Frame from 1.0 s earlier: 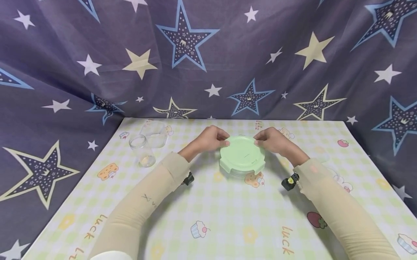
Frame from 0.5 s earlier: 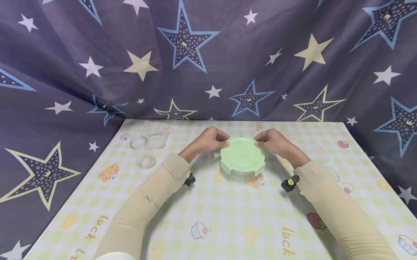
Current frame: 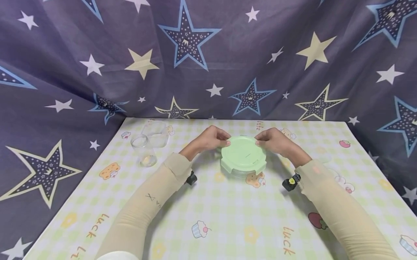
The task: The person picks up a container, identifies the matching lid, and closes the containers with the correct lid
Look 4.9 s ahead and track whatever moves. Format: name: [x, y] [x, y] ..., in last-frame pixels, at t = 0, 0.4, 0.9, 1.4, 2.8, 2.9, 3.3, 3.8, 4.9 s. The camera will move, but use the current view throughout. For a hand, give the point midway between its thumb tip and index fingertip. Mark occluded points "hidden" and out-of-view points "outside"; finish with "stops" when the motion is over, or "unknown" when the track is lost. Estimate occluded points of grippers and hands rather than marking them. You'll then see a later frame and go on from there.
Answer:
round container with green lid: [243, 155] [243, 156] [243, 156] [243, 155] [243, 155] [243, 155] [243, 155] [245, 148] [247, 133]
left hand: [225, 140] [225, 140] [225, 139] [224, 148] [224, 167] [225, 167] [225, 166] [227, 159] [230, 144]
right hand: [250, 141] [250, 141] [250, 140] [250, 147] [249, 171] [249, 171] [249, 170] [250, 162] [253, 145]

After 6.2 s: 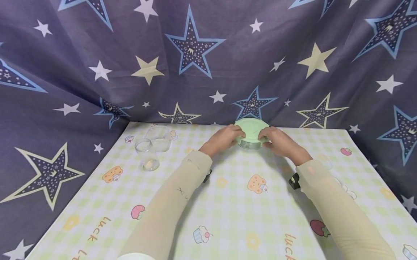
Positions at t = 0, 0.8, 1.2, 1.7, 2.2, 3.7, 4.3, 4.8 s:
left hand: [235, 140] [230, 141] [218, 140] [197, 132] [176, 129] [147, 145] stops

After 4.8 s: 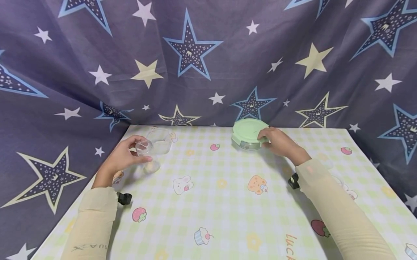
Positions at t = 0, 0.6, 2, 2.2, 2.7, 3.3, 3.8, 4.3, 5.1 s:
tall clear plastic jar: [149, 157] [153, 154] [184, 150] [190, 150] [204, 149] [218, 150] [231, 150] [240, 151] [243, 153]
left hand: [145, 150] [151, 146] [182, 144] [188, 143] [202, 143] [217, 145] [230, 144] [239, 146] [242, 146]

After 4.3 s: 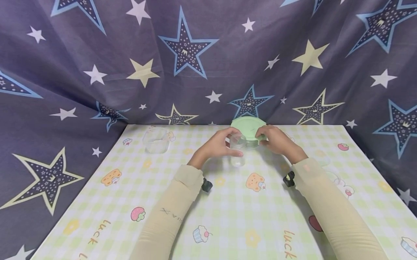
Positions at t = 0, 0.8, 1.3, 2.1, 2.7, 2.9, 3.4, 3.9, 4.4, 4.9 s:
right hand: [253, 140] [253, 140] [253, 140] [258, 138] [282, 149] [291, 151] [310, 160] [324, 166] [325, 171] [324, 173]

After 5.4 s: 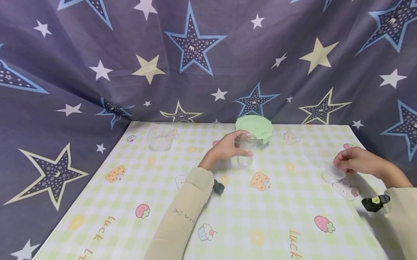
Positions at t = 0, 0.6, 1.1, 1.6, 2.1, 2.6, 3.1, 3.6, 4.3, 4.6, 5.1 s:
small round clear lid: [335, 170] [318, 155] [297, 140] [280, 130] [265, 123] [257, 125] [257, 126] [254, 125] [249, 124] stops
left hand: [246, 144] [246, 144] [246, 144] [246, 144] [246, 144] [246, 144] [246, 144] [242, 136] [236, 120] stops
right hand: [327, 166] [311, 150] [293, 136] [277, 126] [264, 118] [257, 119] [257, 119] [254, 119] [249, 119] stops

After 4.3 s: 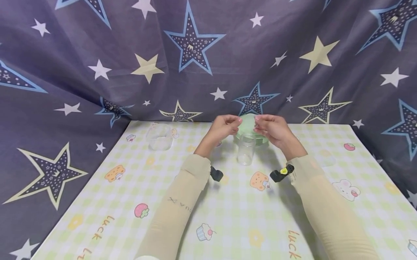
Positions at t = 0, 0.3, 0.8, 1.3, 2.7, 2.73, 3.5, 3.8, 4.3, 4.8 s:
small round clear lid: [248, 123] [247, 122] [247, 121] [247, 120] [250, 127] [250, 127] [249, 135] stops
left hand: [236, 119] [237, 117] [236, 118] [238, 120] [235, 131] [235, 132] [241, 143] stops
right hand: [249, 119] [246, 117] [247, 117] [245, 119] [242, 127] [242, 127] [241, 136] [240, 138] stops

